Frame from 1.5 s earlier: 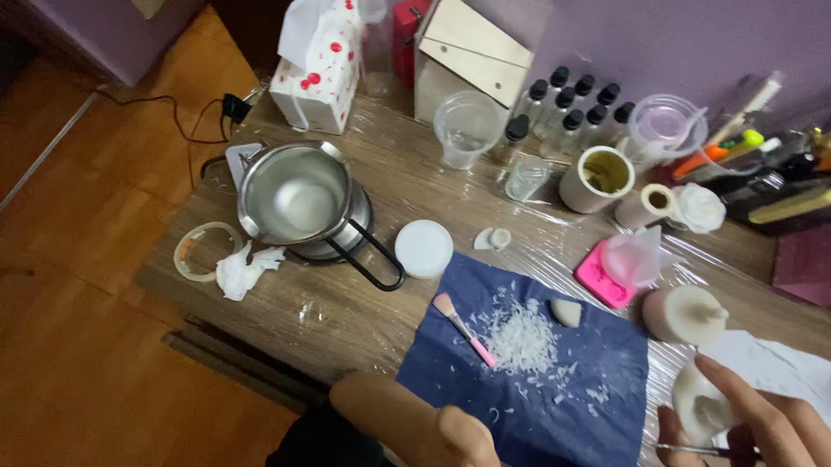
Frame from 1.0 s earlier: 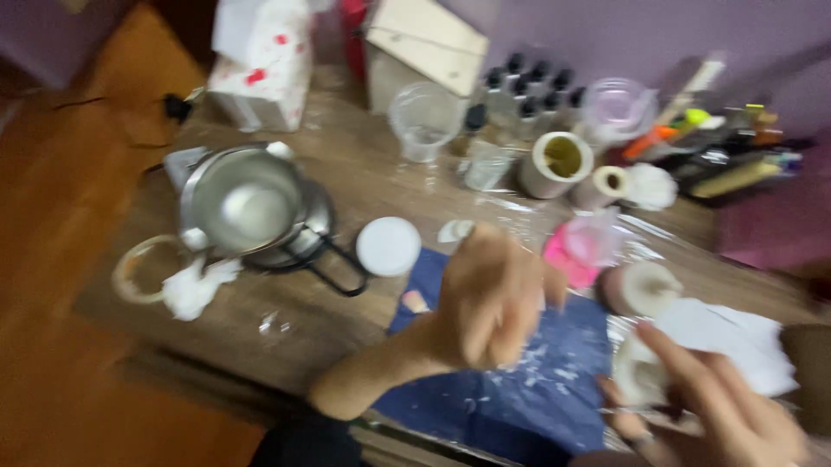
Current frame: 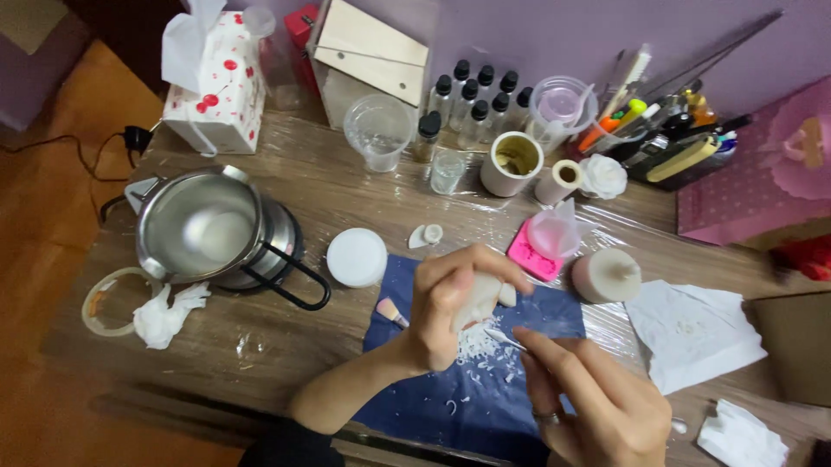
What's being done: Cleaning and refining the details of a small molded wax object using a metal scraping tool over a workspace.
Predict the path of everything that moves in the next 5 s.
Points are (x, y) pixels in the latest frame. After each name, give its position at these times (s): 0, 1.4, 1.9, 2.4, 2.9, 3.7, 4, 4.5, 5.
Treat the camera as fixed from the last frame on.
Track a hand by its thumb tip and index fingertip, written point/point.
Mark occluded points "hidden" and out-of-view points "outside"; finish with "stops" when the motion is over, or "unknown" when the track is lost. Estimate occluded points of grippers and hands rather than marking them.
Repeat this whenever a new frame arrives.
small white molded wax piece: (478, 298) (472, 311) (481, 319) (479, 318) (494, 318) (465, 299) (468, 305) (467, 330) (451, 298)
thin metal scraping tool: (519, 345) (501, 353) (505, 352) (500, 351) (536, 339) (514, 340) (507, 346) (495, 356) (488, 340)
left hand: (466, 272)/(523, 286) (463, 298)/(494, 312) (470, 304)/(498, 317) (469, 306)/(492, 312) (478, 315)/(507, 298) (457, 268)/(498, 298) (465, 271)/(503, 310) (433, 325)/(486, 340) (459, 265)/(469, 307)
right hand: (535, 351)/(520, 334) (538, 358)/(516, 328) (562, 384)/(517, 329) (540, 378)/(512, 327) (561, 342)/(538, 318) (577, 365)/(524, 338) (574, 366)/(517, 329) (557, 367)/(506, 334) (569, 380)/(496, 319)

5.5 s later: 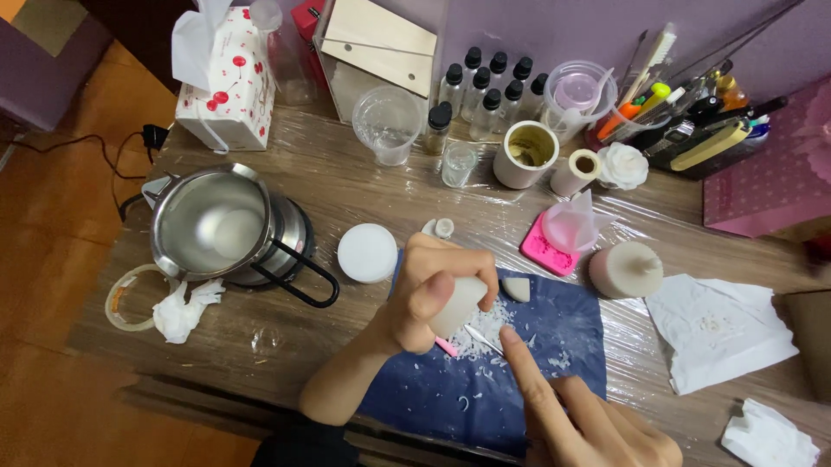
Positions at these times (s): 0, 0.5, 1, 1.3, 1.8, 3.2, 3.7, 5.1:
small white molded wax piece: (458, 306) (467, 309) (487, 296) (484, 272) (498, 281) (475, 310) (481, 325) (487, 317)
thin metal scraping tool: (495, 348) (498, 353) (502, 335) (496, 313) (501, 314) (498, 343) (492, 354) (542, 375)
left hand: (446, 281)/(481, 314) (476, 283)/(484, 321) (487, 268)/(501, 303) (484, 244)/(488, 287) (501, 246)/(499, 290) (475, 279)/(482, 318) (474, 296)/(507, 322) (499, 288)/(513, 328)
right hand: (582, 383)/(512, 322) (580, 390)/(516, 331) (575, 400)/(516, 312) (566, 377)/(509, 294) (575, 359)/(511, 292) (570, 406)/(514, 321) (558, 416)/(507, 332) (573, 377)/(515, 321)

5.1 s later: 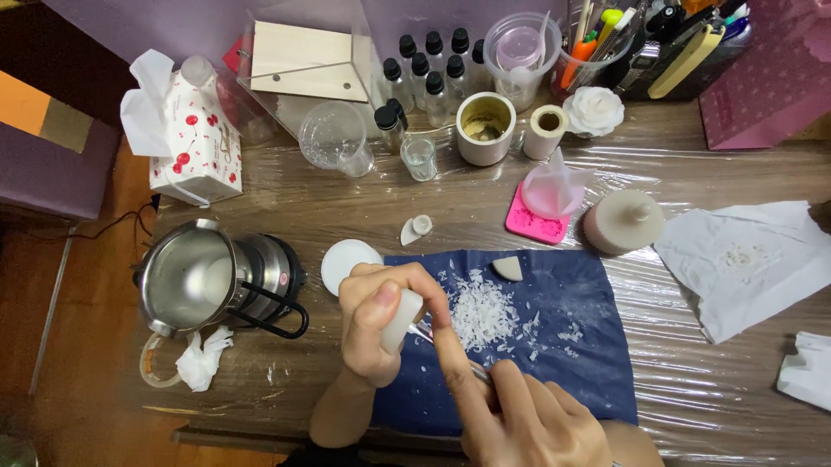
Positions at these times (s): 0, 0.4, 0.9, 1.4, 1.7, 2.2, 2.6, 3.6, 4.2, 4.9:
small white molded wax piece: (401, 319) (400, 313) (368, 294) (374, 304) (385, 308) (345, 302) (401, 346) (397, 360) (413, 320) (411, 297)
thin metal scraping tool: (473, 367) (470, 363) (412, 313) (435, 325) (442, 321) (463, 325) (500, 349) (521, 362) (497, 343) (487, 323)
left hand: (394, 289)/(444, 322) (391, 282)/(439, 315) (352, 261)/(394, 292) (347, 275)/(414, 292) (355, 288)/(412, 302) (319, 279)/(381, 268) (445, 365)/(454, 332) (438, 375)/(479, 341) (431, 369)/(429, 297) (476, 342)/(432, 285)
right hand: (501, 365)/(442, 315) (491, 368)/(435, 309) (499, 337)/(417, 297) (513, 342)/(434, 303) (514, 346)/(433, 296) (524, 323)/(459, 296) (512, 346)/(493, 318) (531, 346)/(515, 339) (499, 342)/(489, 318) (544, 341)/(495, 308)

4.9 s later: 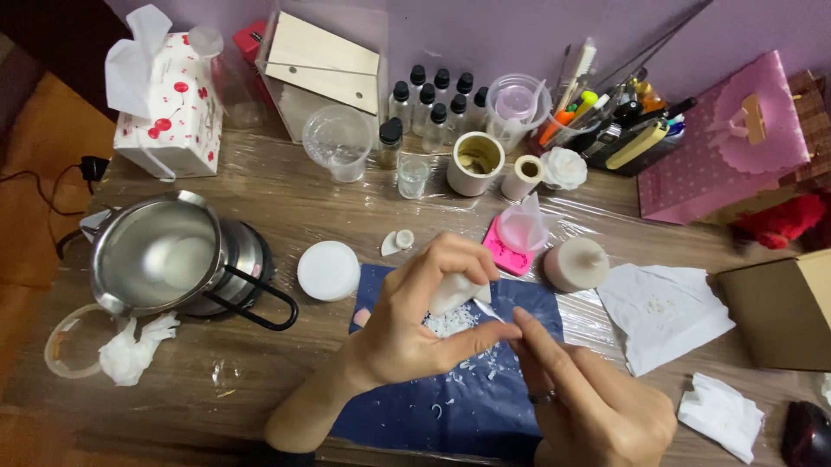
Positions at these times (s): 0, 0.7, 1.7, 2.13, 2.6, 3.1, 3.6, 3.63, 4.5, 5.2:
small white molded wax piece: (458, 293) (465, 298) (441, 240) (444, 237) (438, 258) (431, 311) (441, 286) (440, 284) (450, 284) (448, 285)
thin metal scraping tool: (509, 327) (513, 338) (530, 312) (528, 322) (528, 332) (542, 343) (526, 345) (526, 344) (510, 332) (505, 337)
left hand: (513, 339)/(483, 284) (518, 321)/(483, 283) (453, 267)/(472, 215) (432, 253)/(456, 225) (487, 299)/(483, 295) (491, 328)/(472, 329) (471, 318)/(477, 269) (469, 313)/(476, 269) (505, 316)/(480, 254) (503, 319)/(478, 263)
right hand: (556, 348)/(523, 313) (583, 381)/(527, 319) (546, 311)/(533, 301) (549, 321)/(534, 310) (544, 331)/(531, 316) (560, 347)/(545, 335) (540, 349)/(530, 327) (538, 348)/(527, 326) (536, 336)/(522, 314) (529, 335)/(518, 314)

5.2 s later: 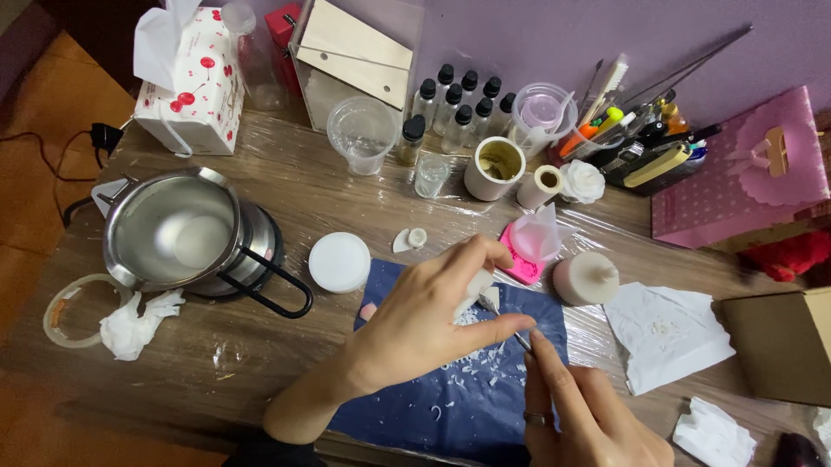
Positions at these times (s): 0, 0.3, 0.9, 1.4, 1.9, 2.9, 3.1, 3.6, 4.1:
small white molded wax piece: (475, 288) (470, 288) (472, 289) (469, 303) (453, 289) (472, 295) (473, 295) (472, 302) (479, 303)
thin metal scraping tool: (525, 345) (522, 340) (520, 340) (515, 354) (546, 359) (529, 346) (529, 345) (524, 351) (523, 347)
left hand: (529, 328)/(507, 269) (527, 325)/(501, 265) (521, 320)/(506, 272) (508, 325)/(507, 286) (493, 300)/(494, 270) (521, 340)/(511, 267) (523, 338)/(514, 271) (516, 338)/(512, 295) (498, 316)/(511, 305)
right hand: (549, 346)/(540, 324) (543, 345)/(538, 322) (546, 349)/(534, 326) (541, 358)/(527, 334) (568, 373)/(556, 348) (557, 350)/(544, 331) (561, 357)/(541, 331) (553, 355)/(534, 338) (569, 373)/(528, 333)

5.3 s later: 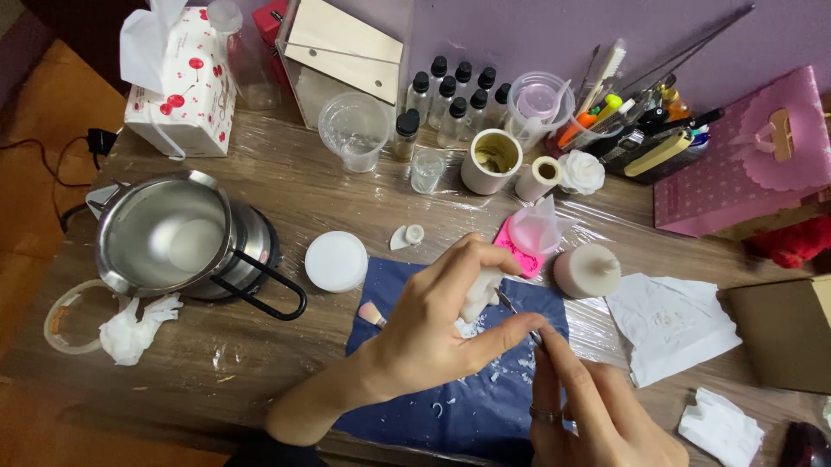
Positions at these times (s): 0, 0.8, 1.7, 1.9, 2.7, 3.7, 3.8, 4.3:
small white molded wax piece: (482, 293) (469, 301) (459, 306) (469, 287) (474, 328) (484, 317) (484, 311) (486, 326)
thin metal scraping tool: (534, 333) (510, 349) (569, 359) (575, 296) (736, 379) (574, 375) (576, 383) (586, 388)
left hand: (538, 322)/(515, 274) (497, 313)/(497, 288) (495, 345)/(518, 280) (473, 324)/(481, 248) (504, 357)/(492, 330) (527, 349)/(517, 307) (526, 346)/(512, 303) (516, 322)/(509, 308)
right hand: (560, 339)/(550, 324) (534, 340)/(516, 326) (585, 371)/(581, 351) (581, 311)/(608, 303) (713, 419)/(696, 393) (587, 427)/(564, 371) (589, 426)/(572, 378) (589, 416)/(570, 375)

